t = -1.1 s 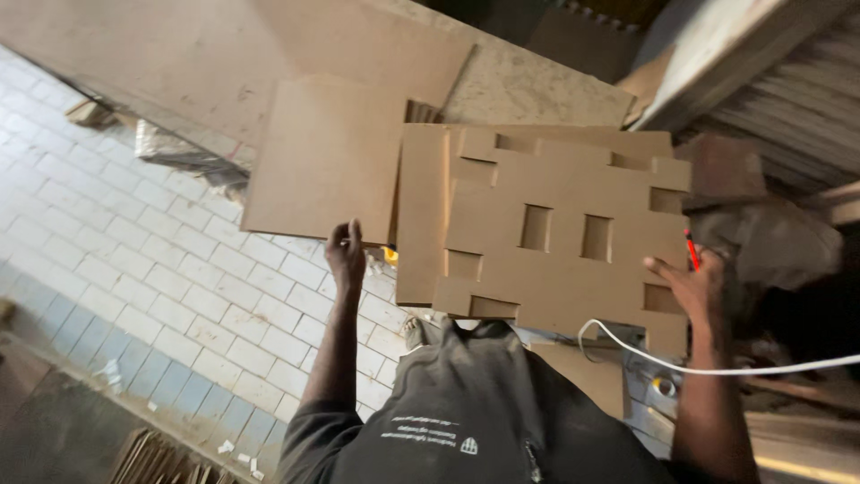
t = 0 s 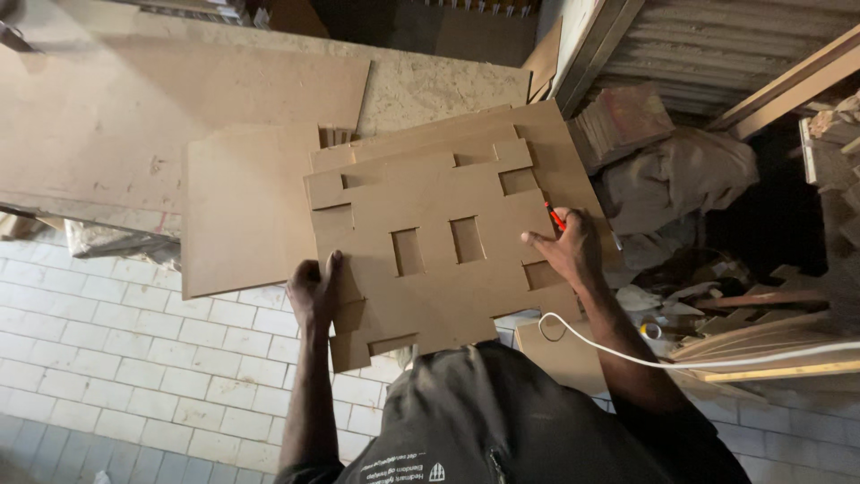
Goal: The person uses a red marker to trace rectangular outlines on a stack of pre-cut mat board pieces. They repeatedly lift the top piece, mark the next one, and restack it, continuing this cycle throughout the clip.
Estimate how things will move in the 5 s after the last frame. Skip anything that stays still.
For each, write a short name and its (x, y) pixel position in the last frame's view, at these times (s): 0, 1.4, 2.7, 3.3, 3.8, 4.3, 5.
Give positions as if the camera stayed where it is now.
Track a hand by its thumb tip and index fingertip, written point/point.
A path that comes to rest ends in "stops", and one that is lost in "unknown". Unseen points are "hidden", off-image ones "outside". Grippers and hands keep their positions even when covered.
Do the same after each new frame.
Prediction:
notched brown board template with rectangular cutouts: (437, 246) (475, 200) (478, 233) (481, 234) (472, 233) stops
red marker pencil: (555, 218) (607, 226) (598, 208) (490, 174) (398, 166) (397, 166) (389, 184)
left hand: (336, 255)/(326, 275) (361, 238)/(318, 225) (404, 262)/(370, 267) (417, 267)/(371, 256) (419, 261)/(418, 230) (427, 258)/(416, 233) (429, 259)/(417, 232)
right hand: (524, 237)/(554, 219) (573, 210)/(595, 201) (568, 227)/(603, 212) (482, 166)/(487, 172) (380, 157)/(380, 157) (378, 155)/(387, 166) (378, 186)/(383, 186)

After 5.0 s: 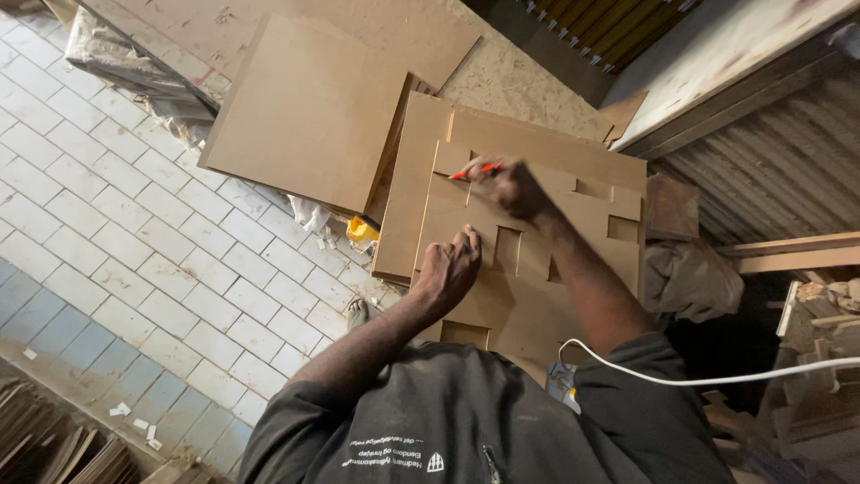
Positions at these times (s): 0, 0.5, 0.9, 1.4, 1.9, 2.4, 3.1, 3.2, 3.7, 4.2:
red marker pencil: (477, 171) (458, 182) (477, 170) (496, 229) (443, 283) (454, 290) (464, 334) (460, 345) (492, 334) (530, 279)
left hand: (464, 258)/(466, 226) (464, 256)/(466, 225) (463, 252)/(464, 223) (451, 250)/(462, 227) (449, 241)/(460, 223) (450, 237)/(462, 220) (450, 251)/(456, 231) (457, 254)/(463, 235) (457, 262)/(467, 244) (452, 251)/(453, 246)
right hand: (468, 167)/(468, 169) (457, 178)/(452, 180) (467, 159)/(470, 167) (495, 226)/(489, 232) (446, 292)/(441, 283) (444, 293)/(444, 293) (455, 337)/(459, 335) (451, 348)/(453, 345) (474, 338)/(475, 334) (516, 280)/(512, 281)

